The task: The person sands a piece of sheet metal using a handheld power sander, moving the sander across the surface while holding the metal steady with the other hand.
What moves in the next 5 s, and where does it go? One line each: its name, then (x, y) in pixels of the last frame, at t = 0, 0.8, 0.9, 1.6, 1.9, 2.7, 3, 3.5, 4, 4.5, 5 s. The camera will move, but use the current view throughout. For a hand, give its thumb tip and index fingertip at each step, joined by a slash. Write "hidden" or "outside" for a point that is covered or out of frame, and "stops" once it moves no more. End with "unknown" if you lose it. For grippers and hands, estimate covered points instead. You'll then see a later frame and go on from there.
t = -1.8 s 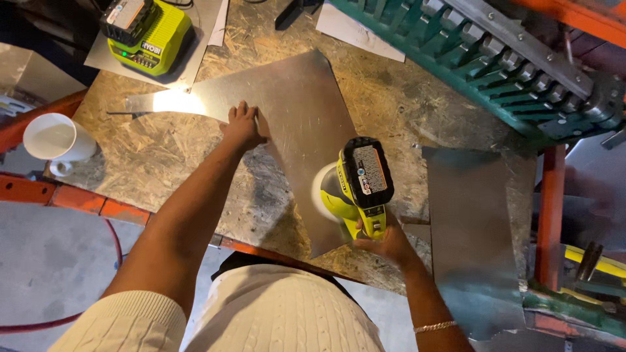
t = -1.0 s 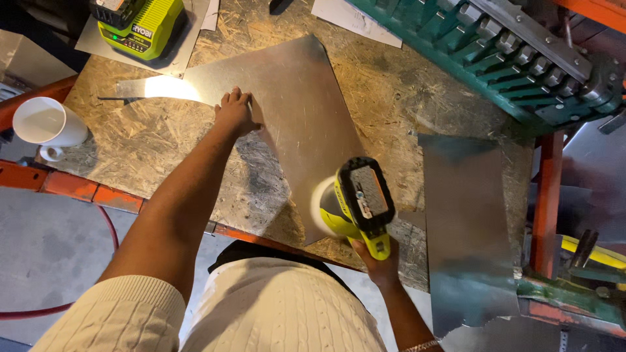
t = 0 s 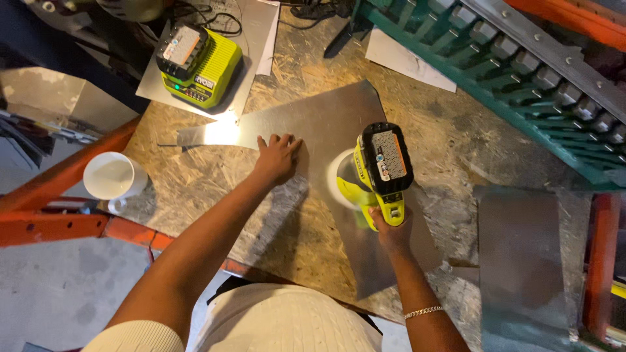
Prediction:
yellow-green cordless power sander: (375, 173) (350, 98) (344, 91) (344, 99) (360, 132) (379, 226) (390, 249) (388, 285) (384, 262) (371, 224) (356, 190)
L-shaped sheet metal piece with curved cutout: (340, 145) (332, 152) (328, 149) (333, 151) (334, 149) (340, 152) (343, 154) (345, 153) (346, 150) (343, 151) (339, 144)
left hand: (296, 161)/(299, 142) (296, 163)/(294, 137) (296, 163)/(293, 135) (298, 162)/(294, 137) (298, 162)/(294, 138) (292, 155)/(294, 145) (293, 160)/(296, 144) (294, 162)/(296, 139) (294, 161)/(296, 140) (292, 162)/(294, 145) (279, 156)/(285, 136)
right hand: (370, 208)/(376, 212) (346, 133)/(351, 138) (342, 128)/(346, 132) (341, 134)/(344, 141) (353, 166)/(359, 171) (375, 263)/(382, 261) (386, 289)/(393, 294) (389, 326)/(397, 337) (385, 303)/(391, 309) (369, 262)/(376, 263) (354, 225)/(360, 231)

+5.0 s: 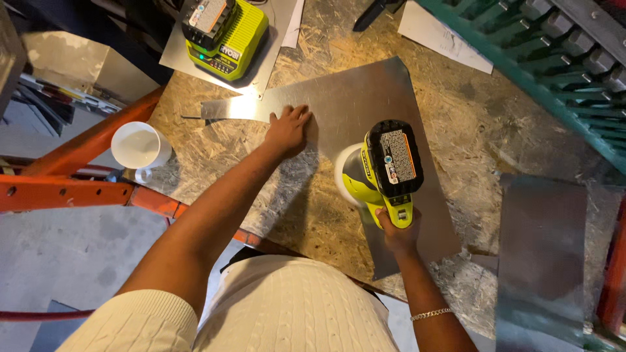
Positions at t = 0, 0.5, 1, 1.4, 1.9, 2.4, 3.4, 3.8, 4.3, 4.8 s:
yellow-green cordless power sander: (382, 172) (380, 129) (365, 99) (356, 71) (343, 68) (356, 102) (396, 174) (405, 204) (417, 243) (412, 269)
L-shaped sheet metal piece with curved cutout: (366, 123) (356, 110) (356, 130) (348, 122) (363, 119) (359, 126) (362, 128) (365, 128) (374, 133) (373, 137)
left hand: (304, 133)/(311, 113) (293, 123)/(293, 112) (286, 118)/(293, 106) (286, 126)/(290, 105) (283, 121)/(290, 113) (283, 122)/(292, 109) (288, 127)/(294, 111) (287, 123)/(295, 115) (290, 126)/(292, 110) (285, 127)/(292, 109)
right hand: (378, 207)/(384, 213) (369, 169)/(376, 175) (359, 136)/(363, 145) (351, 113)/(356, 121) (343, 111)/(349, 116) (351, 142)/(356, 148) (383, 210)/(388, 215) (391, 241)/(397, 245) (401, 280)/(406, 281) (396, 305)/(401, 308)

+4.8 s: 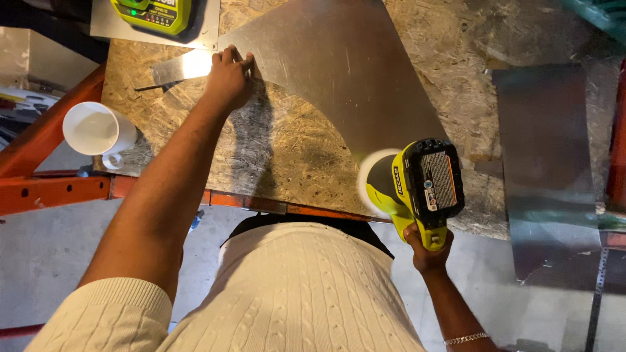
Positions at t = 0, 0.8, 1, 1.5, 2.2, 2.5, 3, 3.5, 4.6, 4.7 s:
yellow-green cordless power sander: (416, 191) (395, 130) (382, 105) (340, 49) (294, 2) outside (310, 27) (286, 30) (257, 30) (255, 32)
L-shaped sheet metal piece with curved cutout: (347, 64) (335, 54) (332, 50) (326, 54) (332, 52) (343, 47) (354, 52) (350, 59) (344, 62) (344, 60)
left hand: (249, 75)/(252, 54) (247, 70)/(255, 59) (243, 69)/(255, 57) (241, 69)/(253, 57) (237, 74)/(240, 55) (253, 90)/(241, 66) (261, 105)/(248, 80) (235, 103)/(214, 83) (230, 110)/(214, 85) (217, 107)/(210, 83)
right hand: (407, 230)/(412, 231) (387, 171)/(393, 173) (374, 149)/(380, 152) (335, 100)/(343, 108) (307, 54)/(314, 61) (296, 45)/(303, 50) (316, 73)/(323, 79) (301, 81)/(310, 80) (276, 82)/(285, 78) (276, 84)/(285, 80)

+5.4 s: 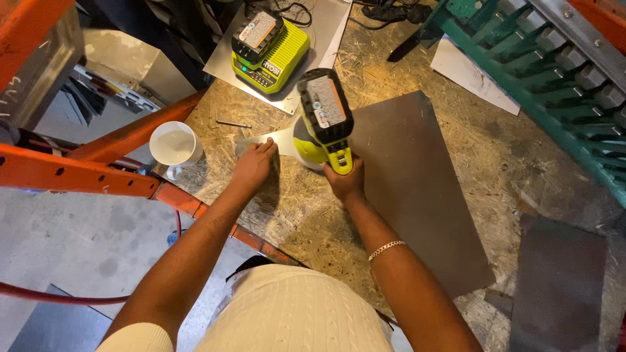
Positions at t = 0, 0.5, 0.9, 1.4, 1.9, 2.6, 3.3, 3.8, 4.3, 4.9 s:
yellow-green cordless power sander: (322, 122) (360, 123) (381, 124) (363, 121) (337, 120) (410, 103) (436, 103) (376, 113) (328, 119) (387, 126)
L-shaped sheet metal piece with curved cutout: (396, 166) (402, 167) (409, 168) (403, 167) (400, 166) (392, 174) (389, 166) (406, 168) (397, 168) (414, 172)
left hand: (265, 155)/(275, 148) (266, 162)/(272, 140) (265, 166)/(271, 157) (259, 165)/(264, 154) (268, 166)/(271, 148) (279, 165)/(274, 155) (277, 164)/(273, 155) (278, 169)/(273, 156) (278, 169)/(273, 154) (286, 174)/(276, 151)
right hand: (324, 167)/(332, 161) (357, 164)/(368, 164) (374, 163)/(381, 167) (358, 161)/(367, 163) (335, 162)/(346, 159) (398, 141)/(403, 145) (414, 138)/(417, 147) (369, 153)/(374, 157) (329, 163)/(337, 159) (376, 165)/(383, 167)

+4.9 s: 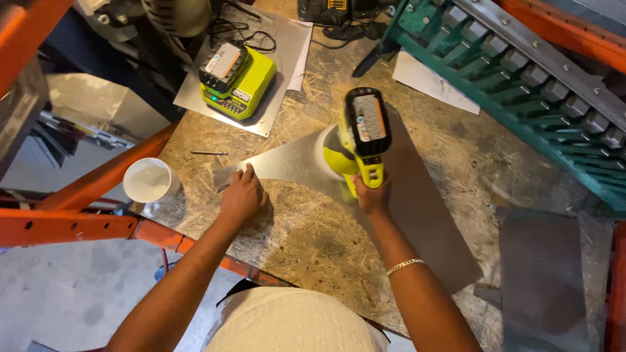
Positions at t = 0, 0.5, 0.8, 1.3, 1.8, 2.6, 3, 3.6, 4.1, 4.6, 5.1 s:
yellow-green cordless power sander: (358, 139) (411, 138) (390, 137) (333, 136) (381, 123) (392, 122) (334, 138) (342, 155) (390, 177) (415, 213) (429, 248)
L-shaped sheet metal piece with curved cutout: (389, 180) (374, 181) (369, 180) (387, 179) (371, 181) (375, 181) (385, 179) (389, 179) (388, 180) (380, 175) (383, 175)
left hand: (266, 196)/(254, 175) (288, 185)/(266, 176) (288, 185)/(267, 166) (287, 187)/(267, 164) (283, 183)/(267, 171) (285, 185)/(269, 172) (267, 185)/(262, 168) (268, 182)/(266, 177) (274, 190)/(270, 182) (275, 186)/(268, 177) (275, 179)/(267, 177)
right hand: (352, 177)/(360, 178) (391, 172)/(397, 179) (378, 172)/(382, 176) (336, 174)/(344, 174) (374, 159)/(379, 161) (380, 159)/(383, 164) (333, 178)/(340, 175) (343, 196)/(353, 192) (390, 217)/(394, 221) (409, 253)/(416, 253) (430, 291)/(432, 284)

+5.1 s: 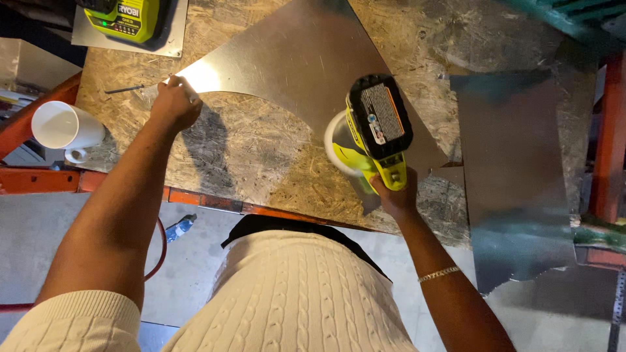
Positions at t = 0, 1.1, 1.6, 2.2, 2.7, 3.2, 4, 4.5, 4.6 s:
yellow-green cordless power sander: (370, 134) (396, 169) (362, 119) (299, 60) (237, 32) (213, 28) (228, 16) (216, 29) (204, 24)
L-shaped sheet metal piece with curved cutout: (321, 72) (312, 73) (311, 71) (305, 71) (299, 58) (298, 59) (284, 49) (280, 55) (281, 56)
left hand: (200, 102)/(193, 102) (195, 104)/(189, 102) (197, 105)/(194, 103) (193, 107)/(189, 104) (191, 106)/(180, 92) (192, 104)/(186, 94) (244, 60)/(239, 65) (228, 75)/(222, 81) (218, 70)/(213, 79)
right hand: (378, 178)/(379, 170) (390, 211)/(395, 210) (359, 162)/(365, 164) (307, 106)/(311, 108) (254, 83)/(260, 79) (235, 78)/(238, 76) (297, 114)/(314, 91) (300, 114)/(333, 66) (304, 116)/(337, 72)

